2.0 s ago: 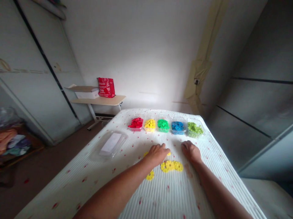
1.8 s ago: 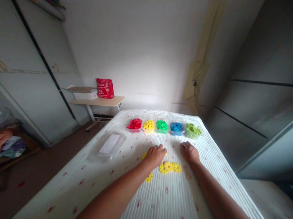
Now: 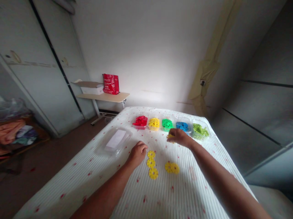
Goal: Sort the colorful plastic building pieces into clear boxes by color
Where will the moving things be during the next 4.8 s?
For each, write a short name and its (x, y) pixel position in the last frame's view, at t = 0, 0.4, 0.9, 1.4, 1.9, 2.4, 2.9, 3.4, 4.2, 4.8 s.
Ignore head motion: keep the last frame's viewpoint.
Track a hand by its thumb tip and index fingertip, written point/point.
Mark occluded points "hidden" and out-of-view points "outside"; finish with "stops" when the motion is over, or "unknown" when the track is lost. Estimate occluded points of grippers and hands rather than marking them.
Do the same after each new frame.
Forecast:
clear box of red pieces: (141, 122) (141, 122) (141, 122) (141, 122) (141, 122) (141, 122) (141, 122) (141, 122) (141, 121) (138, 115)
pair of yellow flower discs: (151, 159) (151, 159) (151, 159) (154, 119) hidden hidden hidden hidden hidden hidden
left hand: (144, 149)/(148, 150) (146, 160)/(154, 149) (148, 163)/(155, 160) (155, 124)/(156, 118) (138, 146)/(143, 144) (138, 148)/(142, 146) (138, 149)/(143, 148) (137, 150)/(143, 149) (142, 130)/(142, 126) (140, 118)/(137, 116)
right hand: (169, 139)/(171, 138) (167, 128)/(167, 127) (192, 156)/(190, 156) (190, 155)/(188, 157) (165, 183)/(163, 162) (149, 170)/(152, 170) (152, 123)/(157, 125) (168, 131)/(167, 129) (182, 153)/(181, 156) (182, 153)/(181, 156)

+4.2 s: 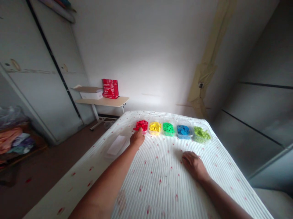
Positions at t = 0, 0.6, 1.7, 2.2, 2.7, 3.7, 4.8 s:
clear box of red pieces: (141, 126) (138, 120) (165, 171) (165, 171) (165, 171) (165, 171) (166, 174)
clear lid with red and white label: (116, 145) hidden (118, 145) (118, 144) (117, 140) (167, 180) (166, 171)
left hand: (143, 135)/(142, 131) (141, 123)/(137, 121) (126, 151)/(117, 138) (124, 151)/(114, 141) (122, 149)/(116, 139) (153, 162)/(156, 162) (157, 166)/(156, 162)
right hand: (184, 158)/(183, 161) (185, 158)/(184, 162) (184, 159)/(184, 162) (184, 159)/(183, 162) (184, 158)/(184, 162) (178, 152)/(174, 149) (179, 155)/(179, 160)

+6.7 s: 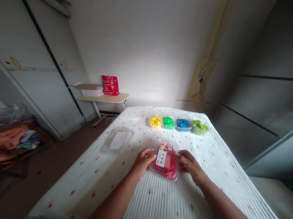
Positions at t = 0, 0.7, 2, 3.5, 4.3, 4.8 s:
clear box of red pieces: (165, 162) (167, 163) (168, 163) (165, 161) (166, 161) (178, 162)
clear lid with red and white label: (165, 159) (167, 159) (168, 159) (165, 158) (166, 158) (179, 159)
left hand: (156, 155)/(155, 150) (156, 161)/(156, 152) (157, 157)/(157, 156) (161, 141)/(158, 144) (160, 142)/(159, 144) (162, 141)/(162, 146)
right hand: (178, 155)/(178, 155) (179, 157)/(180, 147) (180, 157)/(179, 151) (175, 144)/(179, 148) (175, 144)/(179, 149) (185, 153)/(185, 150)

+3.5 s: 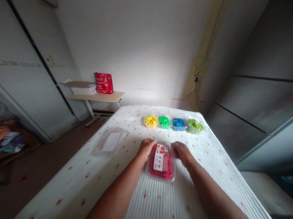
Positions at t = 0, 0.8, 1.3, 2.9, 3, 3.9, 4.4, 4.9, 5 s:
clear box of red pieces: (161, 163) (161, 163) (174, 164) (222, 183) stops
clear lid with red and white label: (161, 161) (161, 161) (174, 162) (224, 180) stops
clear box of yellow pieces: (151, 121) (151, 121) (151, 121) (151, 121) (150, 122) (148, 149) (146, 167) stops
right hand: (172, 144)/(175, 148) (171, 144)/(175, 149) (181, 153)/(181, 150) (155, 131)/(155, 125) (152, 133)/(154, 128) (148, 170)/(150, 163) (150, 184)/(148, 177) (161, 154)/(160, 155) (161, 153)/(160, 154)

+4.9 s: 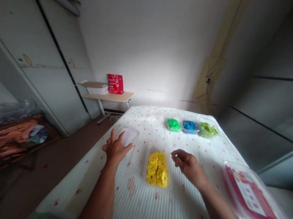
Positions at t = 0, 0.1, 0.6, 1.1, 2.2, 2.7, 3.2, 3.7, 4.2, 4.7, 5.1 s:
plain clear lid: (125, 136) (125, 136) (125, 137) (155, 138) (158, 165) (158, 165) (158, 165) (157, 165) (157, 165) (157, 164) (163, 165)
left hand: (131, 144)/(124, 133) (132, 145)/(125, 134) (130, 143)/(125, 132) (139, 144)/(154, 138) (151, 143)/(150, 147) (151, 144)/(150, 147) (151, 143)/(151, 143) (151, 146)/(151, 142) (153, 159)/(153, 150) unknown
right hand: (173, 157)/(171, 157) (174, 156)/(172, 156) (174, 155)/(172, 155) (179, 138)/(179, 127) (168, 144)/(168, 149) (167, 146)/(169, 149) (168, 145)/(166, 148) (168, 145)/(165, 145) (163, 153)/(164, 150) (168, 159)/(169, 153) (225, 154)/(220, 150)

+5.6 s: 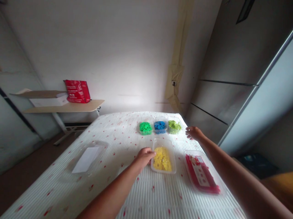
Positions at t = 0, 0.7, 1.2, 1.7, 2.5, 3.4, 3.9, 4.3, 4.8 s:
clear box of yellow pieces: (163, 158) (165, 159) (165, 159) (165, 159) (164, 156) (184, 138) (184, 138) (176, 140) (176, 140)
plain clear lid: (163, 156) (166, 157) (166, 157) (166, 157) (166, 155) (187, 138) stops
clear box of green pieces: (145, 128) (144, 126) (126, 128) (117, 130) (119, 133) stops
clear box of blue pieces: (160, 127) (159, 126) (141, 129) (133, 130) stops
clear box of lime pieces: (174, 127) (172, 126) (155, 126) (151, 128) (149, 130) stops
left hand: (157, 152)/(152, 157) (153, 133)/(154, 133) (133, 134)/(133, 135) (125, 135)/(126, 135) (140, 147)/(141, 149) (141, 155)/(143, 157) (141, 155)/(143, 157) (126, 145)/(128, 141) (119, 137)/(120, 138)
right hand: (186, 134)/(185, 131) (175, 129)/(178, 125) (160, 130)/(162, 124) (157, 130)/(158, 125) (172, 143)/(169, 141) (190, 131)/(187, 129) (190, 131)/(188, 130) (189, 124)/(188, 124) (154, 124)/(154, 125)

